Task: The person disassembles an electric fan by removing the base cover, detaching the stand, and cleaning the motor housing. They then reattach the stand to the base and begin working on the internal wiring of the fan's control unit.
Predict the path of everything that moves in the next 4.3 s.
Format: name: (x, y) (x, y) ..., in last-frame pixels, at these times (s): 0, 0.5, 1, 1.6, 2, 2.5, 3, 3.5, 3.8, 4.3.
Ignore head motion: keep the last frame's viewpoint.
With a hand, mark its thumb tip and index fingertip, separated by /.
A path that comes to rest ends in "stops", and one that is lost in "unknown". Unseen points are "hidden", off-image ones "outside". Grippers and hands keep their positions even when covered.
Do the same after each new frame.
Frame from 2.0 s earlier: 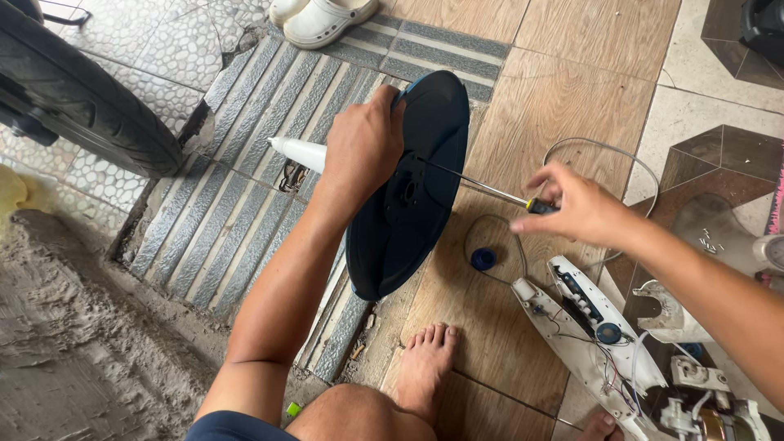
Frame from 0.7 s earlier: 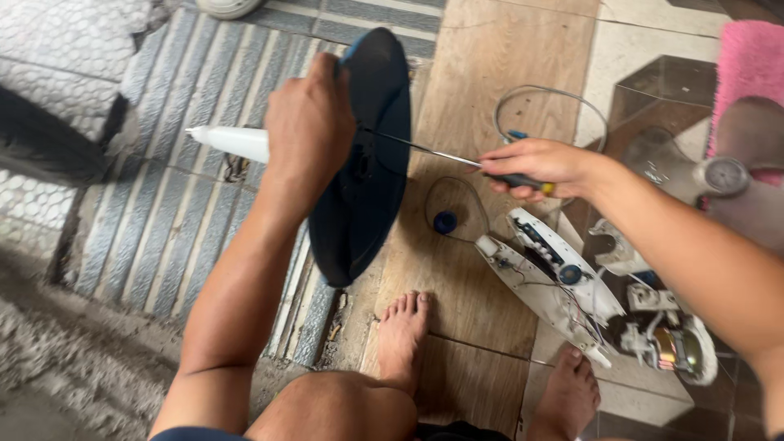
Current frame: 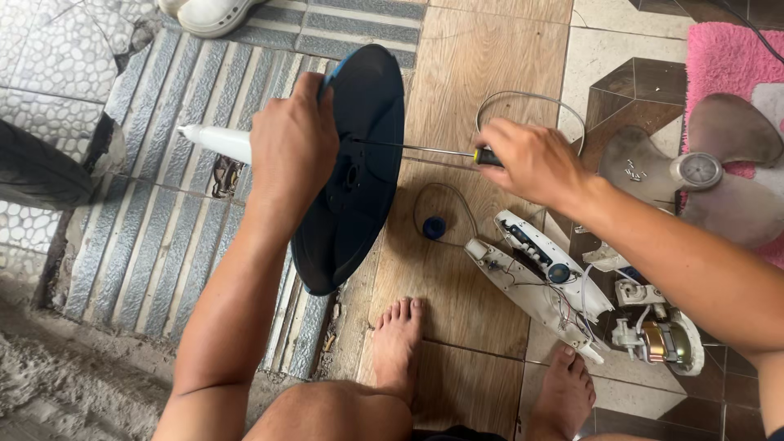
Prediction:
blue fan base with white column: (353, 172) (353, 174) (355, 175) (358, 171) (347, 161) (361, 132) (360, 92) (388, 126) (406, 133) (402, 132)
black and yellow screwdriver: (475, 156) (472, 164) (461, 170) (469, 186) (509, 184) (518, 137) (539, 86) (463, 163) (437, 189) (480, 182)
left hand: (326, 88)/(321, 90) (339, 92)/(329, 88) (342, 91)/(336, 90) (344, 88)/(336, 86) (295, 74)/(295, 69) (202, 50)/(223, 42) (197, 38)/(210, 39) (294, 107)/(294, 111) (345, 123)/(329, 119) (412, 99)/(384, 69)
right hand: (475, 172)/(481, 142) (471, 180)/(476, 147) (472, 194)/(463, 169) (470, 201)/(463, 176) (491, 189)/(494, 184) (484, 146)/(498, 137) (503, 95)/(503, 94) (455, 150)/(436, 146) (457, 193)/(438, 177) (465, 195)/(472, 185)

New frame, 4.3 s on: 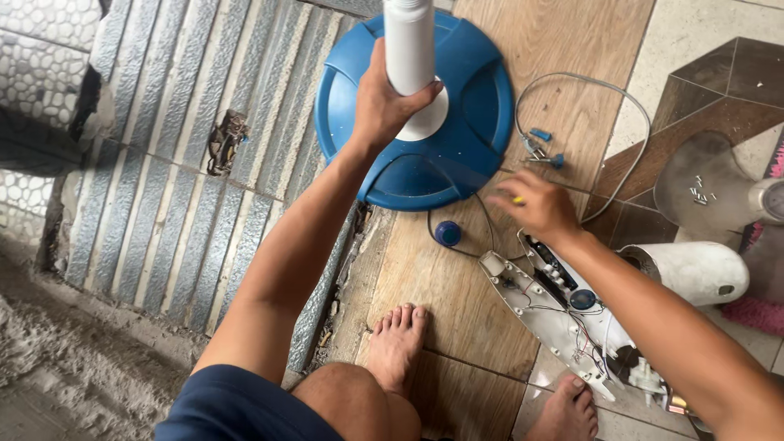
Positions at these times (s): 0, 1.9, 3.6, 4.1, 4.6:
blue fan base with white column: (423, 123) (389, 169) stops
black and yellow screwdriver: (514, 200) (555, 218) stops
blue locking collar: (448, 233) outside hidden hidden (424, 20)
left hand: (439, 86)/(406, 42) (443, 26)/(419, 6) (458, 60)/(385, 7) (452, 49)/outside (446, 49)/outside
right hand: (492, 199)/(500, 188) (433, 33)/outside unknown

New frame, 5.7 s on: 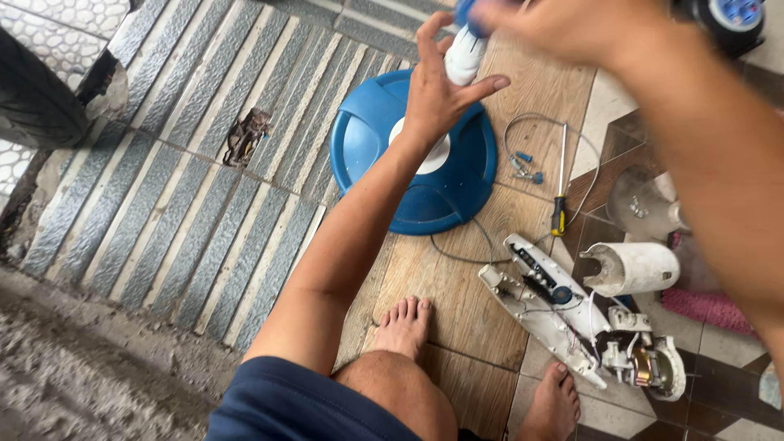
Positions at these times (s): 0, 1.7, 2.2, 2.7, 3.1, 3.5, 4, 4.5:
blue locking collar: (475, 12) hidden (477, 3) (467, 29) (467, 28) (465, 32) (469, 31) (471, 31)
left hand: (507, 82)/(446, 13) (483, 40)/(470, 35) (498, 69)/(461, 29) (491, 66)/(443, 17) (491, 68)/(441, 14) (491, 67)/(441, 17) (491, 67)/(445, 16) (480, 61)/(440, 13)

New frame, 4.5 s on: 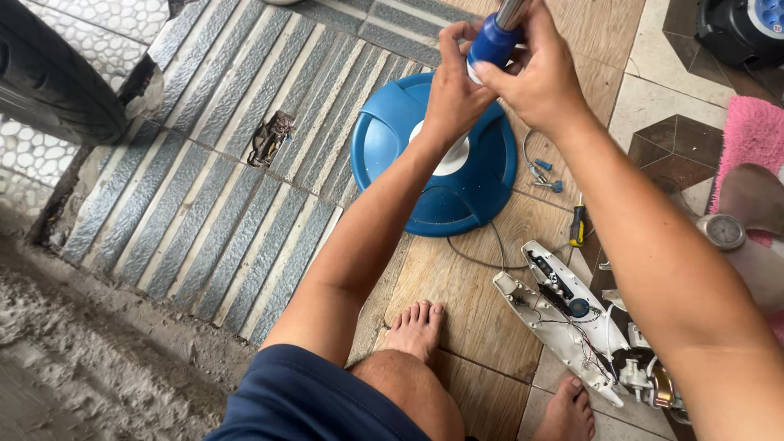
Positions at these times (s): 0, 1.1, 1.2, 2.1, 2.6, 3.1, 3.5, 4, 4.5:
blue locking collar: (494, 44) (482, 48) (484, 45) (491, 48) (479, 55) (491, 49) (482, 53) (484, 49) (484, 41)
chrome extension tube: (512, 11) (512, 11) (512, 11) (512, 11) (512, 11) (512, 11) (512, 11) (512, 11) outside
left hand: (502, 73)/(465, 27) (494, 74)/(453, 34) (493, 75)/(452, 33) (495, 76)/(459, 35) (494, 78)/(454, 36) (497, 78)/(458, 37) (502, 74)/(458, 35) (497, 71)/(456, 35) (490, 60)/(449, 29)
right hand: (468, 75)/(496, 7) (457, 76)/(490, 13) (454, 75)/(491, 21) (458, 72)/(492, 22) (450, 81)/(498, 25) (459, 71)/(495, 26) (458, 79)/(496, 36) (459, 69)/(493, 31) (460, 63)/(495, 18)

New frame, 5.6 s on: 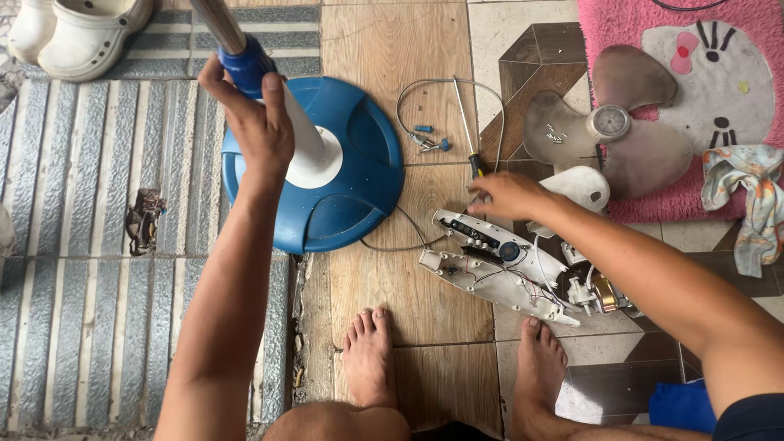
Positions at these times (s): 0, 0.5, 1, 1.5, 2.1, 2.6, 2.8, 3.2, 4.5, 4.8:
blue fan base with white column: (314, 163) (330, 146) (378, 119) (362, 97) (389, 99) (387, 106) (387, 105) (388, 108) (393, 103) (393, 103)
blue locking collar: (249, 66) (279, 25) (347, 3) outside outside outside outside outside outside outside
chrome extension tube: (219, 22) outside outside outside hidden hidden hidden hidden hidden outside
grey power cord: (453, 81) (453, 81) (453, 81) (477, 80) (507, 89) stops
left hand: (274, 70)/(233, 57) (313, 23)/(275, 12) (371, 9)/outside outside outside outside outside outside (442, 163)/(437, 140) (466, 199)/(511, 137)
right hand: (473, 213)/(474, 190) (534, 151)/(531, 124) (502, 163)/(506, 144) (455, 136)/(446, 125) (429, 195)/(441, 190) (404, 250)/(395, 232) (388, 224)/(379, 187) (429, 203)/(427, 167) (571, 141)/(581, 140) (655, 188)/(661, 170)

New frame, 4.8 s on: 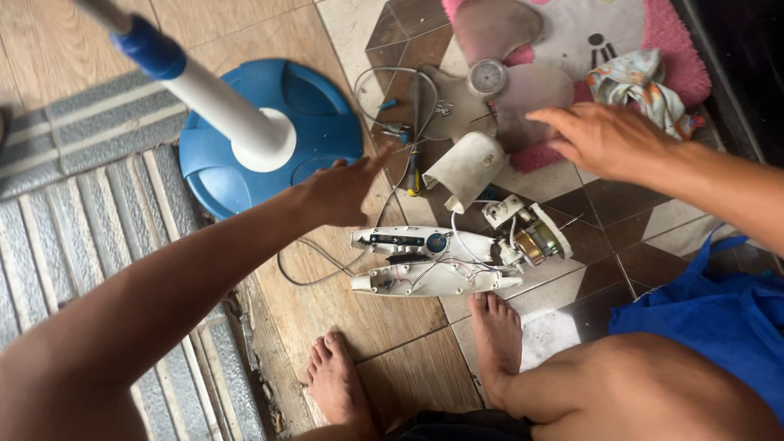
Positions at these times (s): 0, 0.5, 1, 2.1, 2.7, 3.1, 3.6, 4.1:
white motor cover: (466, 169) (468, 160) (462, 160) (424, 155) (454, 161) (438, 157) (462, 164) (448, 142)
patterned cleaning cloth: (637, 88) (624, 90) (676, 53) (444, 200) (500, 93) (451, 191) (509, 82) (466, 120)
left hand: (369, 222)/(390, 143) (477, 194)/(448, 120) (472, 161)/(441, 154) (410, 148)/(413, 137) (411, 138)/(434, 139) (397, 133)/(429, 142) (462, 187)/(422, 133) (468, 169)/(416, 117)
right hand: (544, 149)/(545, 127) (601, 123)/(642, 89) (657, 63)/(675, 65) (474, 194)/(454, 168) (494, 112)/(490, 93) (457, 207)/(439, 173) (496, 109)/(495, 100) (482, 136)/(478, 118)

